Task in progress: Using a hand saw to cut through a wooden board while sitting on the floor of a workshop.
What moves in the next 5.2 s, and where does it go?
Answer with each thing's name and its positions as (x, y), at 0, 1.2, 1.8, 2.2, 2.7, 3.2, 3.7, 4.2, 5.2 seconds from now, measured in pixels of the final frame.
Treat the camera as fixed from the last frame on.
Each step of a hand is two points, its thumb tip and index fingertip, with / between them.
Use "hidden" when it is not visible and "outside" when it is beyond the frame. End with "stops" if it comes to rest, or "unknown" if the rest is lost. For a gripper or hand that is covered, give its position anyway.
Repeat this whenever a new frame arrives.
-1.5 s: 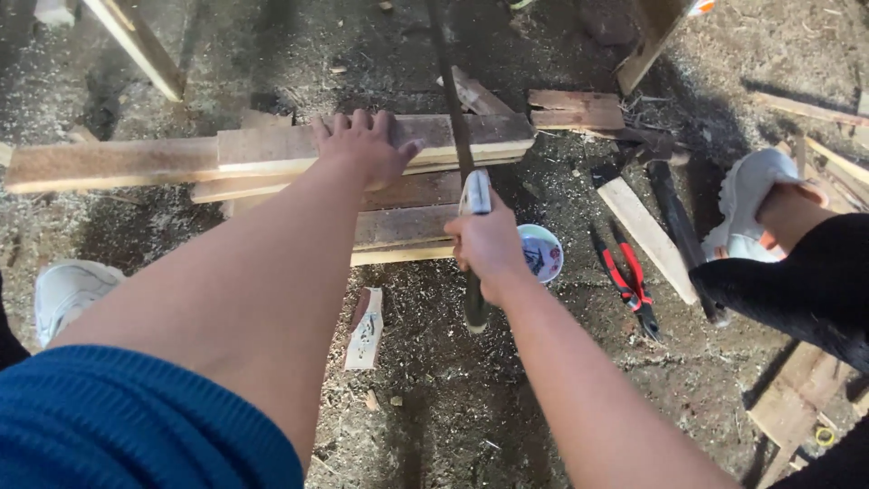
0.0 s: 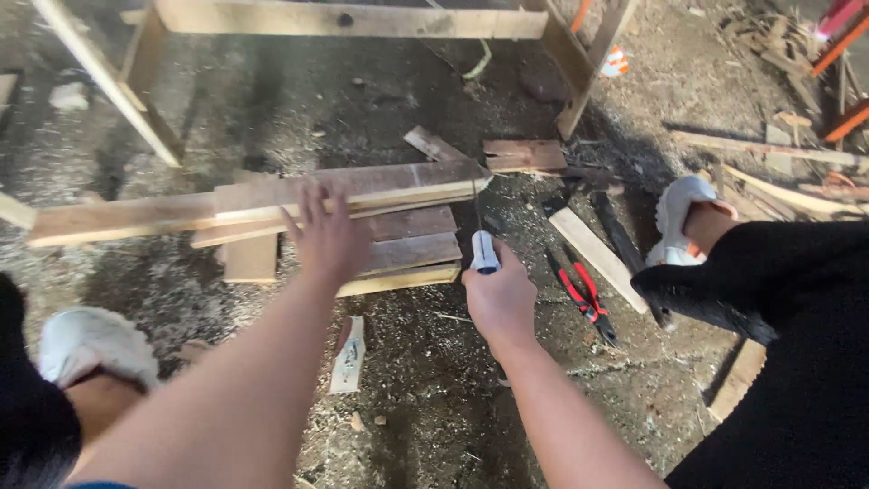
hand saw with white and black handle: (481, 234) (464, 266) (479, 284) (436, 259) (445, 242) (448, 245) (459, 242) (458, 236) (445, 206)
short wooden board: (353, 190) (353, 190) (353, 190) (353, 190) (353, 190) (353, 190) (361, 188) (358, 187) (328, 179)
left hand: (373, 227)/(346, 189) (401, 316)/(384, 311) (430, 312)/(402, 305) (406, 317)/(395, 308) (398, 304)/(369, 307) (361, 200)/(341, 167) (359, 203)/(346, 176) (356, 198)/(342, 175) (329, 178)/(331, 166)
right hand: (461, 275)/(483, 245) (483, 332)/(474, 276) (482, 333)/(478, 289) (443, 316)/(436, 272) (440, 286)/(446, 259) (433, 275)/(455, 258) (448, 266)/(471, 255) (443, 259)/(467, 252) (431, 225)/(439, 227)

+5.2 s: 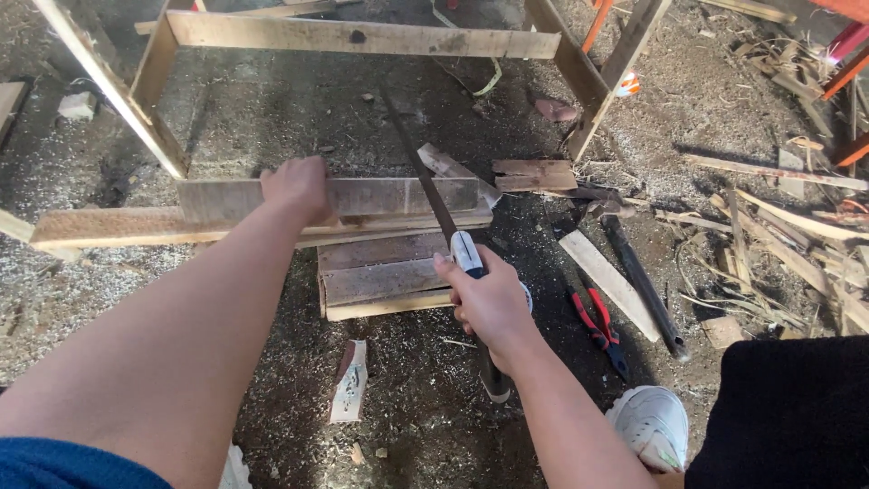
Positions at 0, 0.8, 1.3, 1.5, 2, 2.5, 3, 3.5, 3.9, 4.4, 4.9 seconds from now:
short wooden board: (330, 198) (319, 201) stops
left hand: (331, 198)/(333, 185) (362, 208)/(356, 186) (376, 203)/(367, 188) (370, 198)/(377, 185) (390, 195)/(372, 188) (386, 200)/(368, 198) (367, 217)/(367, 197) (362, 236)/(367, 195) (365, 243)/(369, 195) (367, 241)/(372, 194) (368, 235)/(372, 196)
right hand: (438, 259)/(447, 259) (445, 271)/(452, 267) (461, 284)/(462, 269) (458, 282)/(452, 276) (447, 280)/(446, 272) (450, 277)/(471, 262) (438, 272)/(462, 255) (429, 283)/(456, 264) (434, 278)/(454, 259) (427, 277)/(457, 255) (438, 267)/(464, 247)

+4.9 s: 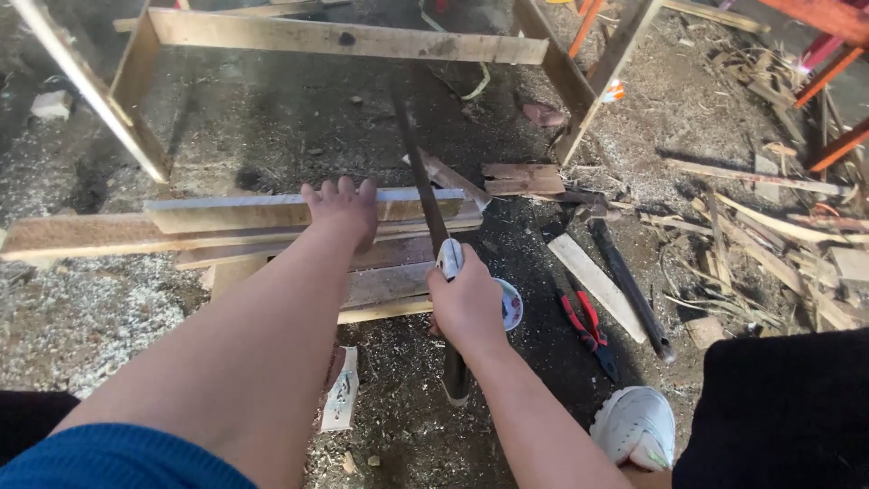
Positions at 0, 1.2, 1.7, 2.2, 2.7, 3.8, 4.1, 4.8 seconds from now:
short wooden board: (306, 209) (308, 208) (308, 209) (306, 211) (312, 209) (324, 207) stops
left hand: (359, 241)/(363, 201) (365, 233)/(365, 205) (367, 230)/(366, 204) (374, 222)/(365, 203) (364, 244)/(364, 197) (369, 229)/(369, 203) (372, 223)/(370, 203) (376, 231)/(368, 204)

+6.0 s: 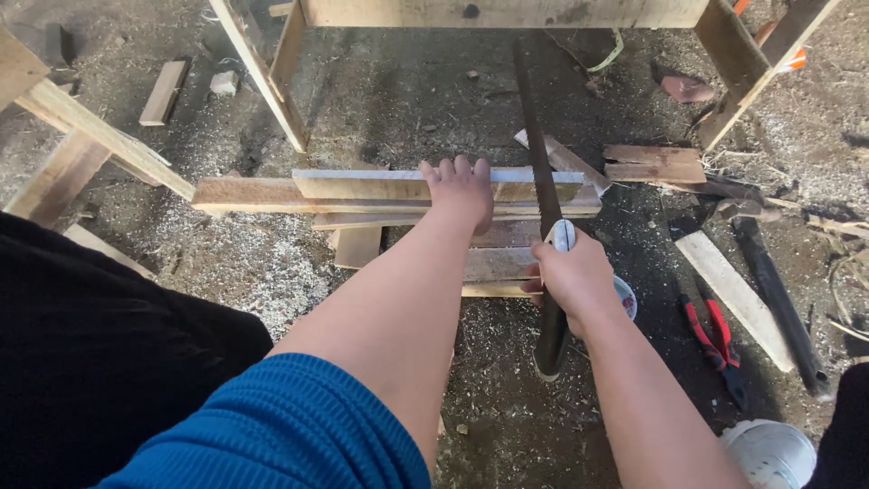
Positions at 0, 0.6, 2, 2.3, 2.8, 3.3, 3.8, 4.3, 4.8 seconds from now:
hand saw with white and black handle: (550, 215) (559, 217) (555, 223) (555, 223) (558, 227) (557, 244) (556, 224) (551, 217) (550, 216)
short wooden board: (439, 183) (437, 185) (439, 188) (440, 188) (439, 189) (435, 202) (437, 186) stops
left hand: (483, 188)/(479, 183) (483, 192)/(482, 183) (488, 196)/(484, 189) (485, 198)/(482, 190) (486, 199)/(482, 190) (477, 232)/(485, 181) (486, 201)/(481, 186) (483, 187)/(480, 184) (483, 185)/(480, 181)
right hand: (533, 246)/(551, 241) (547, 247)/(569, 230) (551, 266)/(558, 246) (549, 262)/(560, 244) (552, 264)/(565, 247) (548, 279)/(566, 262) (545, 259)/(553, 249) (539, 252)/(550, 245) (538, 247)/(549, 241)

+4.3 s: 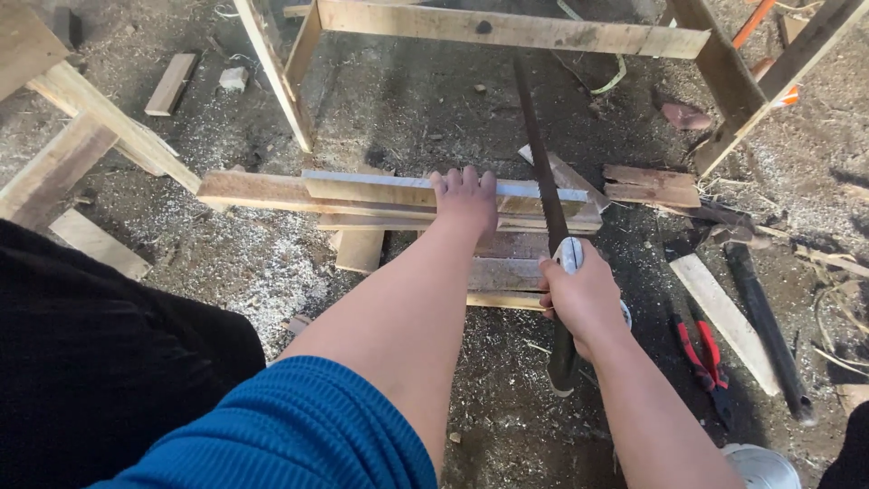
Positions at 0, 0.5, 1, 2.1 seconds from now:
left hand: (489, 197)/(486, 194) (489, 195)/(486, 191) (488, 201)/(487, 196) (469, 229)/(485, 187)

